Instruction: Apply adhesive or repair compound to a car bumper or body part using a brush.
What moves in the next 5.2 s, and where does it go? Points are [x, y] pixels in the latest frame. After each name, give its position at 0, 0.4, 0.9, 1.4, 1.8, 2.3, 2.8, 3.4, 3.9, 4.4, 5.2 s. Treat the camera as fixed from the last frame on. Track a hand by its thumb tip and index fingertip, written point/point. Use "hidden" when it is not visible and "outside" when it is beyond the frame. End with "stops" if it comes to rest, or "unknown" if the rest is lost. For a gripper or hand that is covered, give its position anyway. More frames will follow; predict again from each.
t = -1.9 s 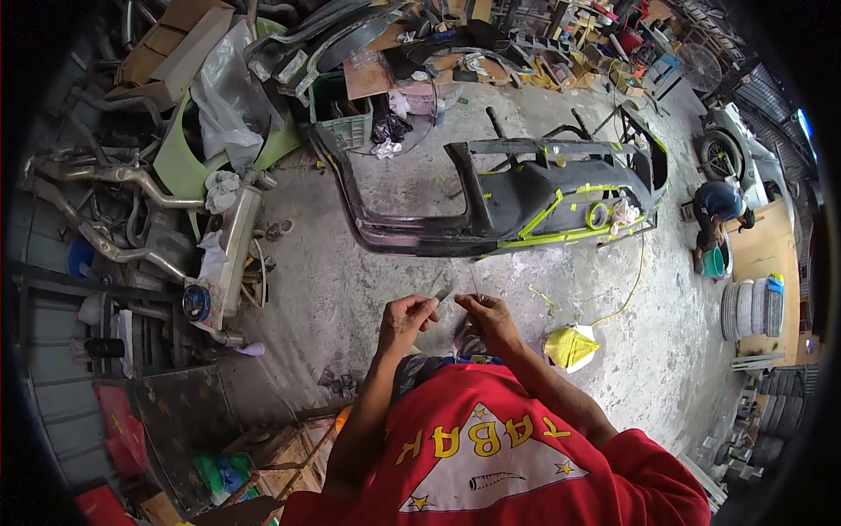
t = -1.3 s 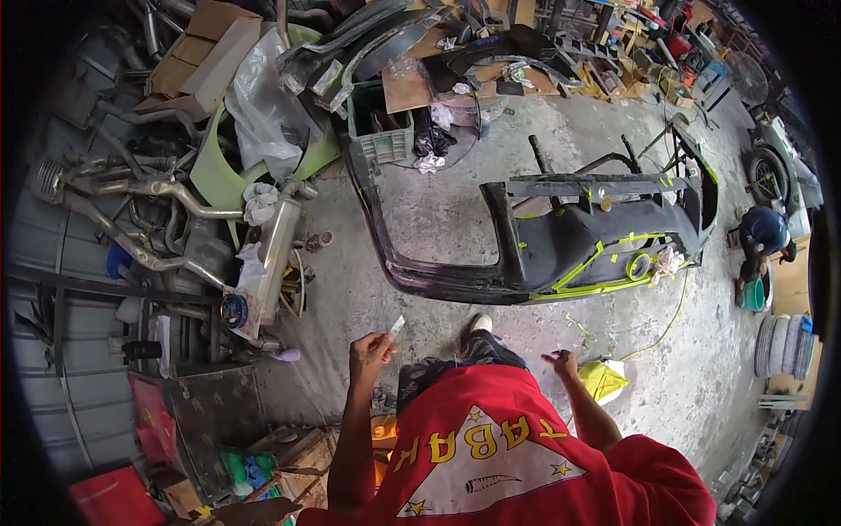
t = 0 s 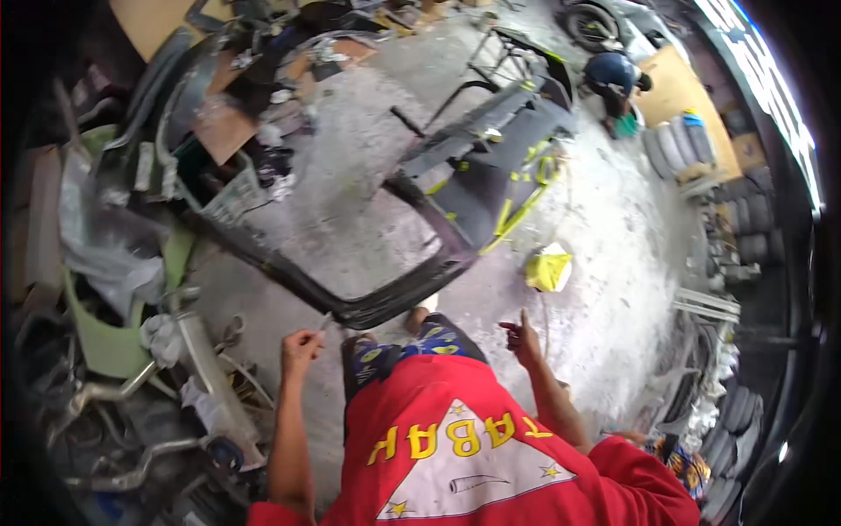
small flat metal blade: [325, 321] [339, 317] [343, 378] [321, 474] [275, 493] [241, 472] [243, 453] [244, 450] hidden hidden hidden
long thin metal applicator: [509, 326] [500, 362] [531, 320] [465, 321] [413, 352] [328, 336] [292, 326] [292, 393] [254, 414] [395, 398] [539, 276]
left hand: [328, 330]/[328, 336] [333, 328]/[331, 337] [343, 389]/[347, 390] [318, 477]/[324, 475] [278, 497]/[282, 495] [244, 483]/[248, 480] [247, 466]/[251, 465] [238, 444]/[244, 445] [254, 420]/[259, 420] [386, 444]/[390, 439] [538, 307]/[535, 302]
right hand: [525, 309]/[501, 324] [500, 353]/[500, 376] [521, 311]/[525, 327] [454, 320]/[468, 330] [404, 354]/[419, 359] [322, 341]/[330, 344] [286, 337]/[302, 336] [291, 398]/[303, 402] [256, 430]/[255, 417] [390, 416]/[384, 397] [520, 412]/[506, 413]

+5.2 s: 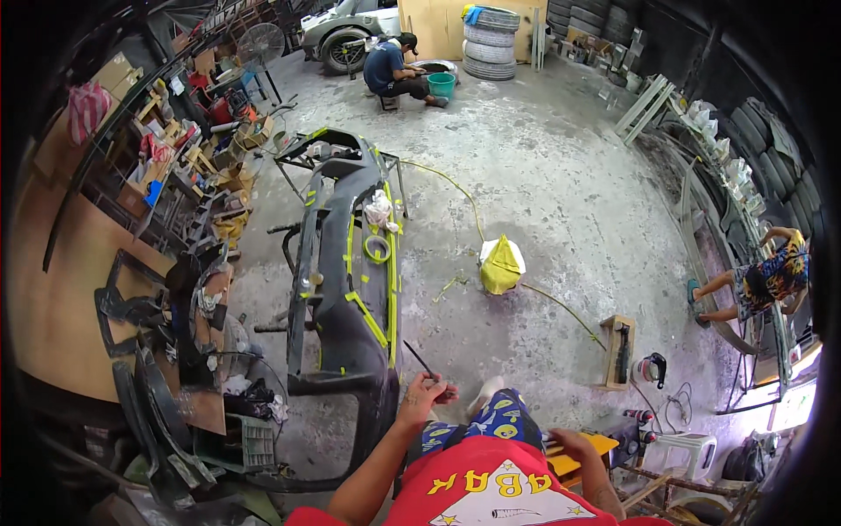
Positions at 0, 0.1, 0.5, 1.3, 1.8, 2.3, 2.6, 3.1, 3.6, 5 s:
long thin metal applicator: [419, 359] [415, 334] [397, 260] [374, 242] [375, 241] [369, 194] hidden hidden hidden hidden
white cloth rag: [380, 210] [380, 210] [380, 210] [380, 210] [377, 214] [376, 185] [387, 182] [401, 190] [404, 167] [396, 188]
left hand: [441, 381]/[439, 376] [440, 351]/[438, 346] [421, 273]/[420, 268] [378, 243]/[389, 241] [385, 241]/[394, 239] [379, 197]/[388, 197] [392, 189]/[401, 194] [401, 193]/[409, 197] [393, 201]/[404, 205] [387, 215]/[395, 221]
right hand: [547, 427]/[541, 436] [550, 402]/[547, 408] [521, 265]/[523, 266] [396, 220]/[384, 201] [385, 212]/[382, 210] [385, 179]/[383, 187] [393, 184]/[394, 190] [396, 189]/[398, 196] [404, 167]/[405, 175] [396, 178]/[392, 194]

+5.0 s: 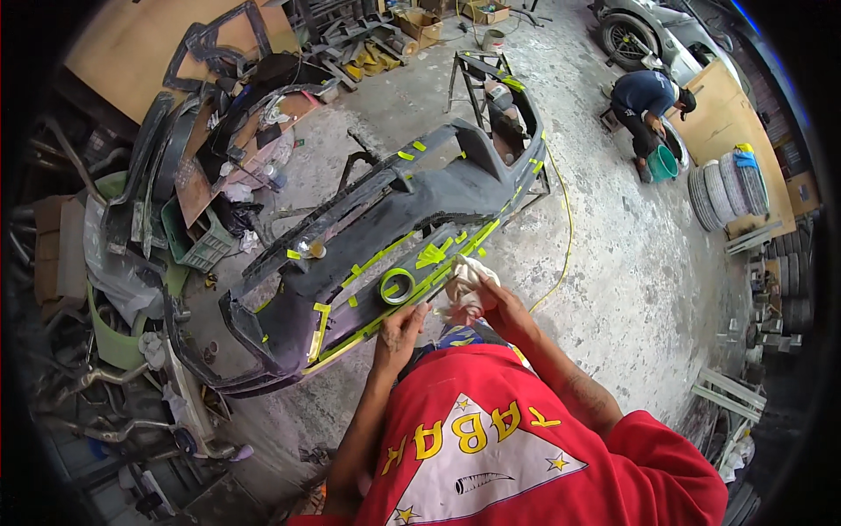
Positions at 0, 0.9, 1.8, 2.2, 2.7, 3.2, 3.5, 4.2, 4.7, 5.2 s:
long thin metal applicator: hidden hidden hidden hidden [410, 338] [404, 338] [400, 339] [366, 268] [379, 249] [359, 254]
white cloth rag: [469, 287] [453, 307] [434, 340] [427, 325] [446, 305] [432, 312] [482, 275] [428, 310] [436, 316] [454, 306]
left hand: [422, 305]/[428, 311] [433, 327]/[426, 333] [426, 353]/[413, 351] [417, 340]/[407, 344] [400, 350]/[395, 351] [424, 336]/[422, 342] [401, 350]/[400, 354] [379, 291]/[384, 298] [385, 281]/[390, 292] [391, 271]/[376, 261]
right hand: [486, 274]/[465, 279] [467, 313]/[460, 302] [449, 354]/[449, 341] [439, 332]/[443, 325] [476, 325]/[455, 306] [445, 306]/[441, 312] [490, 269]/[483, 269] [473, 309]/[481, 300] [496, 340]/[492, 318] [497, 301]/[468, 289]

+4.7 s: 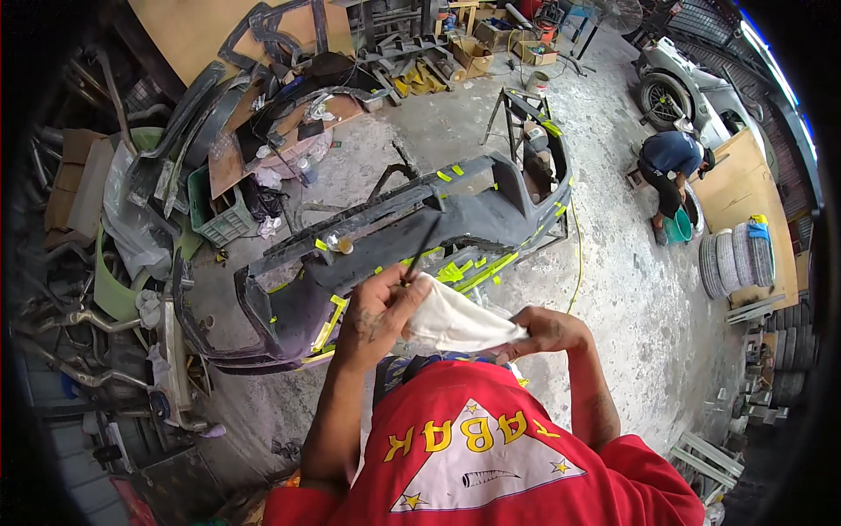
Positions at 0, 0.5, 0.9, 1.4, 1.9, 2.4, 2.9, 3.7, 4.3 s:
long thin metal applicator: [423, 247] [398, 251] [446, 299] [449, 268] [386, 289] hidden hidden [473, 286] [443, 321]
white cloth rag: [459, 320] [474, 315] [486, 298] [499, 275] [455, 299] [458, 305] [473, 316] [467, 293] [510, 280]
left hand: [424, 276]/[423, 289] [426, 272]/[411, 262] [457, 330]/[453, 323] [456, 285]/[452, 288] [401, 308]/[401, 309] [424, 318]/[428, 334] [468, 327]/[465, 327] [458, 304]/[458, 314] [442, 330]/[440, 349]
right hand: [505, 355]/[504, 335] [512, 319]/[485, 305] [503, 300]/[491, 299] [535, 287]/[552, 246] [496, 297]/[485, 274] [484, 309]/[458, 284] [483, 308]/[470, 304] [494, 291]/[476, 284] [534, 266]/[521, 260]

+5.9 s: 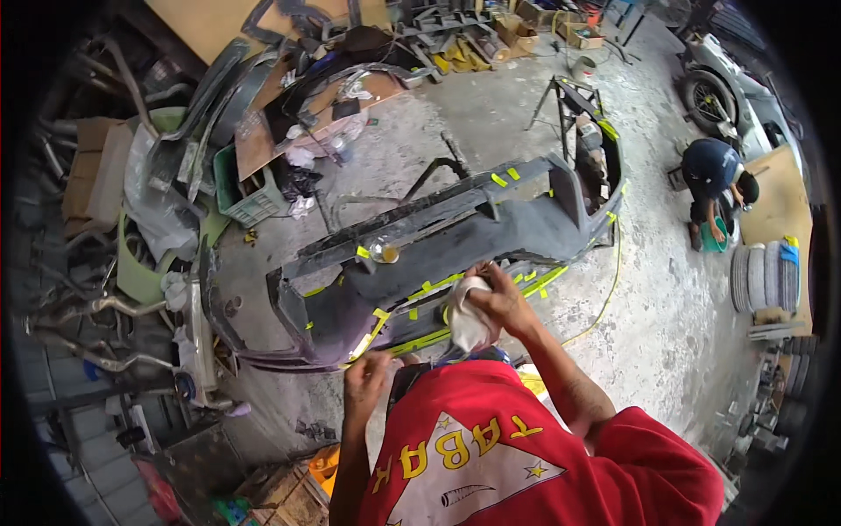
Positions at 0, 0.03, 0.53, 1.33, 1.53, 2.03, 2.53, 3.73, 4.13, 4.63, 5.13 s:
long thin metal applicator: hidden hidden [366, 341] hidden hidden hidden hidden [367, 423] [361, 407] [346, 403] [287, 323]
white cloth rag: [470, 314] [476, 306] [596, 219] [406, 349] [403, 363] [402, 356] [429, 330] [400, 336] stops
clear plastic cup of amber adhesive: [385, 252] [385, 252] [385, 252] [385, 252] [385, 252] [385, 252] [385, 252] [390, 249] [385, 250] [390, 252] [398, 294]
left hand: [385, 357]/[389, 357] [380, 357]/[384, 358] [369, 353]/[374, 357] [401, 363]/[393, 351] [398, 364]/[388, 352] [395, 365]/[388, 353] [414, 341]/[413, 325] [376, 429]/[378, 430] [369, 415]/[371, 416] [353, 413]/[355, 411] [293, 351]/[293, 339]
right hand: [468, 293]/[470, 278] [476, 285]/[477, 271] [596, 187]/[589, 183] [413, 330]/[403, 317] [417, 352]/[403, 336] [465, 333]/[455, 316] [457, 331]/[454, 312] [387, 260]/[401, 240] [385, 259]/[399, 241] [393, 264]/[399, 245] [407, 305]/[417, 285]

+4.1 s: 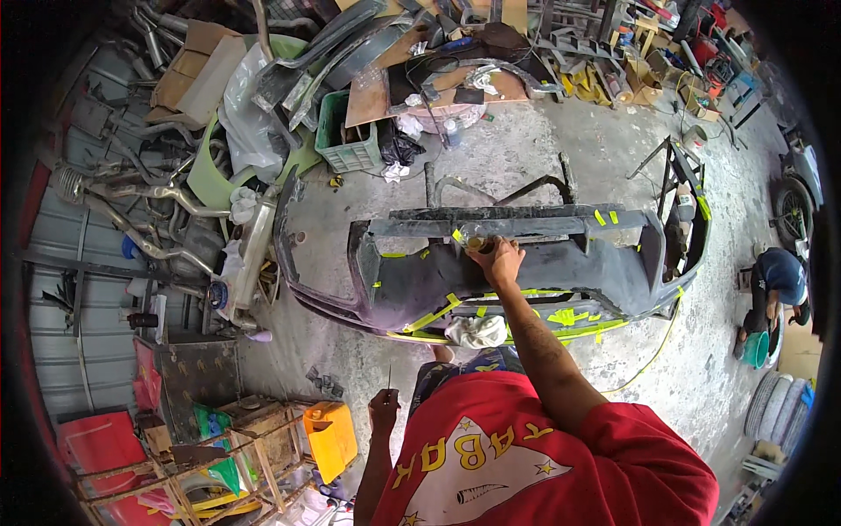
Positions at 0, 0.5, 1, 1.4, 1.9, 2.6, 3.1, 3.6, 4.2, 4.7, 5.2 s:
long thin metal applicator: [390, 379] [380, 370] [361, 275] [372, 250] [362, 247] [378, 271] [391, 265] [401, 253] stops
clear plastic cup of amber adhesive: [477, 242] [483, 246] [483, 288] [447, 298] [431, 290] [422, 283] [424, 275] [445, 271] [468, 311] stops
left hand: [396, 389]/[396, 390] [382, 382]/[384, 381] [356, 303]/[360, 292] [355, 281]/[357, 248] [321, 243]/[337, 242] [359, 253]/[371, 262] [362, 242]/[376, 252] [372, 231]/[382, 241] [383, 236]/[391, 241] [386, 239]/[394, 243] [391, 243]/[398, 247]
right hand: [472, 250]/[490, 239] [480, 258]/[492, 243] [482, 301]/[498, 286] [449, 311]/[465, 298] [434, 304]/[450, 289] [427, 299]/[442, 281] [431, 291]/[443, 273] [445, 283]/[461, 274] [464, 324]/[481, 315] stops

